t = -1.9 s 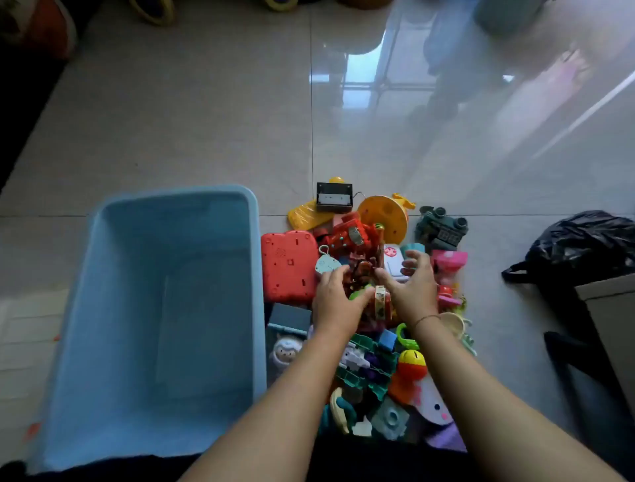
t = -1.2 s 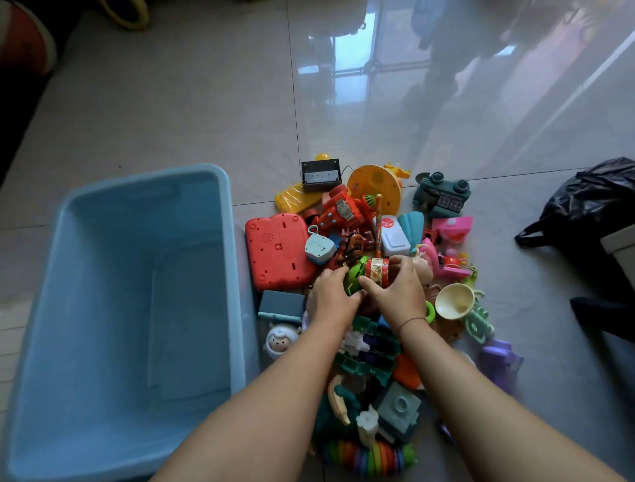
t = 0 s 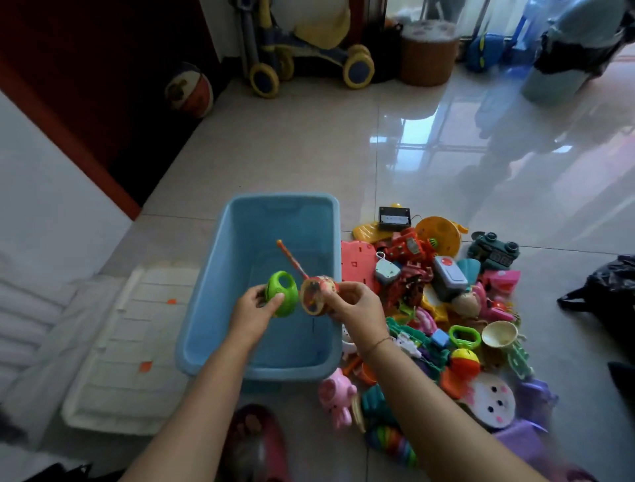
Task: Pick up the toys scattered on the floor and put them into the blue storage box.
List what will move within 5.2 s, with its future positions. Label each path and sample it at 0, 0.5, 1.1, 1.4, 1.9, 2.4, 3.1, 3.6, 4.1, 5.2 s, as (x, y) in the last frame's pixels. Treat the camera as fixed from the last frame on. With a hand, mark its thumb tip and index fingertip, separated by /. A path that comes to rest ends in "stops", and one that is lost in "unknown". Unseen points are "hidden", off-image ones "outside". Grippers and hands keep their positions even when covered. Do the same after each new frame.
green ring-shaped toy: (282, 292) (256, 318) stops
rattle drum with stick handle: (317, 294) (295, 338) stops
small pale blue toy with loop: (387, 270) (387, 270) (386, 268) (396, 281) (325, 251) (254, 348) stops
dark red winged toy: (405, 290) (405, 290) (410, 292) (413, 299) (363, 249) (344, 287) (315, 342) stops
teal monkey toy with cream rockers: (373, 406) (373, 406) (373, 406) (373, 406) (373, 406) (373, 406) (389, 401) (399, 363) (356, 262) (360, 235)
green and white robot toy: (414, 347) (414, 347) (414, 347) (414, 347) (414, 347) (414, 347) (401, 344) (428, 299) (413, 209) (464, 215)
left hand: (283, 297)/(272, 290) (416, 280)/(386, 262) (399, 265)/(379, 253) (409, 273)/(392, 264) (341, 242)/(321, 224) (341, 309)/(313, 280) (417, 393)/(395, 343) (402, 352)/(400, 331) (346, 253)/(338, 230) (336, 229)/(342, 227)
right hand: (321, 290)/(332, 288) (401, 283)/(417, 263) (400, 279)/(404, 277) (412, 285)/(413, 284) (390, 244)/(387, 238) (393, 306)/(395, 296) (393, 345)/(405, 318) (421, 291)/(440, 285) (418, 201)/(422, 203) (457, 209)/(493, 199)

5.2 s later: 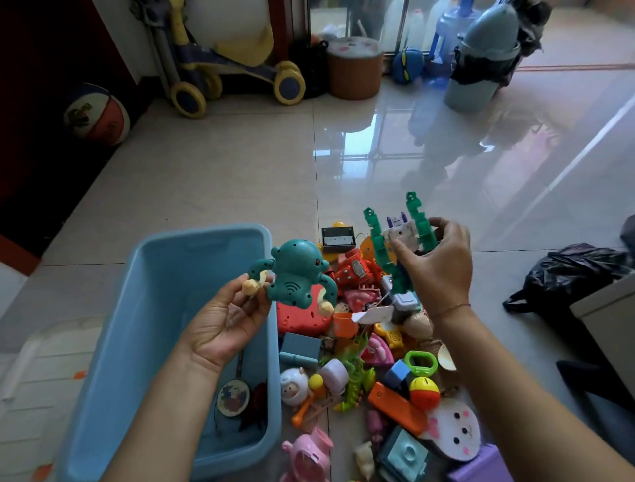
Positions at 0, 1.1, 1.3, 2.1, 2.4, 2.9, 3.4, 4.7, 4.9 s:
teal monkey toy with cream rockers: (295, 272) (319, 294) (317, 295) (301, 294) (210, 309) (186, 400) stops
green and white robot toy: (401, 241) (393, 272) (374, 251) (385, 258) (276, 310) (197, 331) stops
red and white toy console: (302, 315) (302, 315) (302, 315) (302, 315) (302, 315) (302, 315) (300, 296) (312, 264) (266, 228)
grey and white box toy with red sticker: (404, 301) (404, 301) (404, 301) (404, 301) (404, 301) (404, 301) (404, 301) (397, 287) (399, 280)
left hand: (251, 283)/(266, 272) (276, 303)/(292, 291) (272, 303)/(289, 291) (251, 315)/(270, 299) (152, 353)/(169, 329) (223, 319)/(209, 308) (297, 288)/(274, 300) (311, 271)/(288, 266) (261, 248)/(231, 230)
right hand: (392, 236)/(427, 221) (380, 259)/(395, 264) (362, 251)/(390, 218) (370, 241)/(395, 233) (266, 294)/(290, 287) (303, 299)/(322, 288) (323, 298)/(332, 285) (390, 289)/(413, 281) (396, 282)/(419, 271)

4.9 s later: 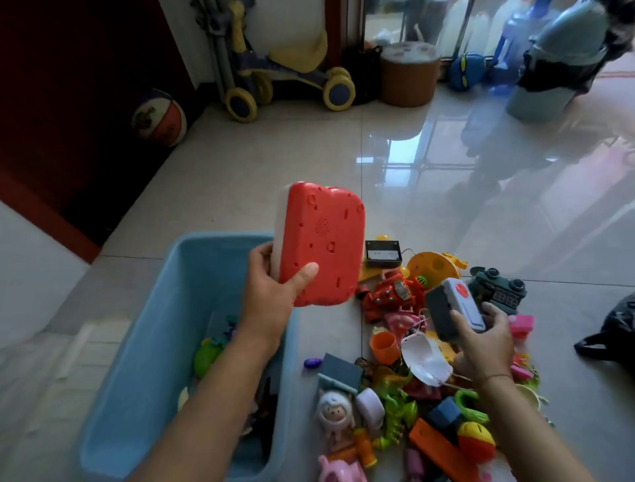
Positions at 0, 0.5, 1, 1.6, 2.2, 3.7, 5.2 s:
red and white toy console: (319, 244) (238, 289) (231, 299) (233, 301) (248, 320) (280, 332) (280, 332)
grey and white box toy with red sticker: (455, 308) (441, 308) (248, 254) (248, 270) (264, 297) (274, 305) (274, 305)
blue block: (446, 414) (446, 414) (446, 414) (446, 414) (446, 414) (446, 414) (220, 336)
red and yellow rattle with green handle: (475, 438) (475, 438) (475, 438) (475, 438) (475, 438) (475, 438) (258, 314)
left hand: (314, 264)/(284, 242) (238, 316)/(220, 283) (228, 330)/(229, 293) (234, 318)/(206, 309) (245, 323)/(246, 332) (389, 340)/(390, 334) (212, 345)/(203, 345)
right hand: (452, 311)/(480, 301) (444, 308)/(467, 300) (255, 260)/(277, 244) (256, 278)/(275, 263) (266, 297)/(278, 296) (447, 399)/(463, 376) (240, 354)/(264, 308)

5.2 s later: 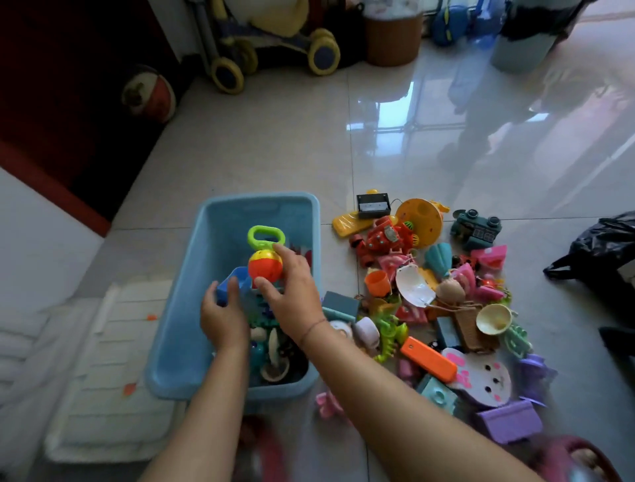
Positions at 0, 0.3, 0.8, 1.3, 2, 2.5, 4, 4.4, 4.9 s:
red and yellow rattle with green handle: (265, 262) (244, 252) stops
flat grey-blue toy panel: (340, 306) (340, 306) (340, 306) (354, 310) (228, 282) (247, 299) stops
green and yellow toy dinosaur: (382, 313) (382, 313) (382, 313) (389, 308) (283, 275) (281, 293) stops
white sheep doll: (340, 331) (340, 331) (340, 331) (340, 331) (340, 331) (347, 335) (354, 322) (252, 280) (253, 315)
lilac round cup: (367, 332) (367, 332) (367, 332) (367, 332) (367, 332) (367, 332) (389, 314) (307, 258) (291, 329)
left hand: (230, 278)/(221, 282) (261, 265)/(252, 259) (364, 293)/(338, 281) (372, 316)/(335, 286) (256, 267)/(186, 265) (368, 329)/(339, 306) (373, 318)/(334, 295) (268, 278)/(211, 272) (380, 426)/(346, 378)
right hand: (255, 277)/(271, 242) (337, 263)/(353, 240) (389, 321)/(402, 297) (405, 298)/(402, 300) (321, 244)/(323, 235) (370, 340)/(378, 315) (377, 315)/(390, 297) (292, 268)/(307, 245) (394, 437)/(403, 401)

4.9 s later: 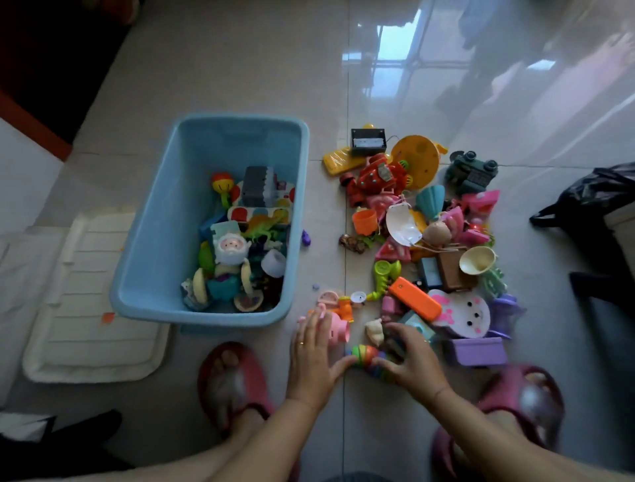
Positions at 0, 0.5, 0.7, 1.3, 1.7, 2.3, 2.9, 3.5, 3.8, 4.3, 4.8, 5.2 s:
pink pig toy: (335, 329) (332, 332) (347, 299) (224, 215) (210, 197) stops
rainbow caterpillar toy: (371, 360) (365, 356) (380, 299) (272, 198) (259, 228) stops
orange toy hammer: (342, 309) (342, 309) (342, 309) (342, 309) (342, 309) (343, 305) (202, 199) (200, 256) stops
orange toy phone: (415, 298) (415, 298) (415, 298) (415, 298) (415, 298) (409, 276) (278, 174) (236, 203) stops
small cream animal figure: (375, 331) (375, 331) (375, 331) (375, 331) (375, 331) (375, 331) (375, 331) (375, 331) (374, 300) (352, 255) (213, 151) (229, 174)
teal toy house: (414, 329) (414, 329) (414, 329) (414, 329) (414, 329) (414, 329) (414, 329) (414, 329) (406, 317) (415, 244) (268, 154) (275, 173)
left hand: (357, 351)/(326, 309) (340, 342)/(330, 296) (363, 307)/(341, 269) (259, 190)/(190, 182) (378, 306)/(353, 262) (358, 306)/(348, 279) (233, 182)/(171, 177) (378, 317)/(367, 275) (380, 316)/(376, 279) (371, 263)/(347, 238) (228, 124)/(192, 111) (334, 175)/(304, 158)
right hand: (369, 361)/(380, 330) (353, 386)/(363, 339) (369, 302)/(380, 285) (295, 170)/(318, 145) (402, 302)/(417, 269) (396, 289)/(416, 285) (294, 156)/(308, 146) (390, 327)/(419, 302) (376, 338)/(412, 303) (394, 241)/(440, 224) (261, 141)/(291, 104) (361, 209)/(386, 189)

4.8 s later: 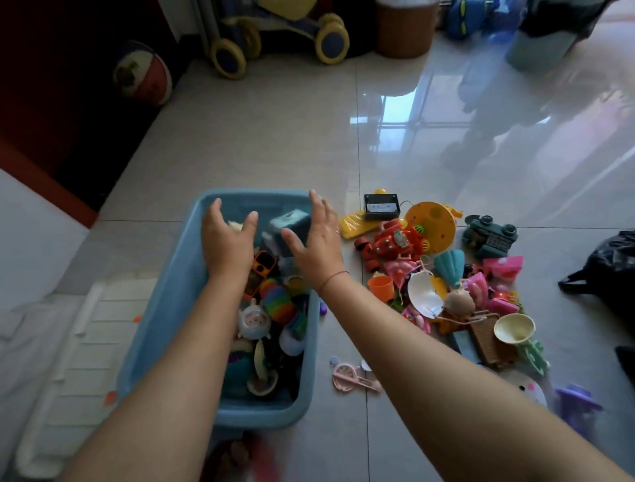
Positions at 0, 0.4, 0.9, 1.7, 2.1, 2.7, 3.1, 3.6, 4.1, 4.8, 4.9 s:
small cream animal figure: (234, 227) (249, 246) stops
teal toy house: (288, 232) (295, 246) stops
small white round piece: (366, 365) (366, 365) (366, 365) (367, 353) (281, 288) hidden hidden hidden hidden hidden hidden
pink triangular toy slice: (416, 318) (416, 318) (416, 318) (416, 313) (349, 245) (293, 296) stops
pale pink toy with ring and handle: (352, 379) (352, 379) (352, 379) (352, 379) (352, 379) (352, 379) (353, 379) (353, 382) (384, 345) (234, 340) (234, 340)
lime green toy saxophone: (407, 344) (407, 344) (407, 344) (407, 344) (407, 344) (407, 344) (407, 344) (396, 349) (426, 286) (289, 339) (289, 339)
left hand: (252, 209)/(217, 197) (357, 261)/(325, 241) (383, 369)/(358, 333) (372, 359)/(370, 350) (294, 291)/(279, 280) (385, 363)/(365, 335) (356, 401)/(346, 362) (352, 392)/(344, 371) (385, 353)/(364, 323) (381, 351)/(369, 331) (366, 368)/(356, 348)
right hand: (283, 225)/(312, 189) (383, 287)/(408, 264) (412, 317)/(433, 302) (392, 317)/(432, 291) (317, 262)/(366, 218) (396, 341)/(423, 311) (376, 362)/(401, 321) (382, 353)/(401, 341) (414, 278)/(437, 280) (399, 360)/(418, 340) (398, 380)/(417, 354)

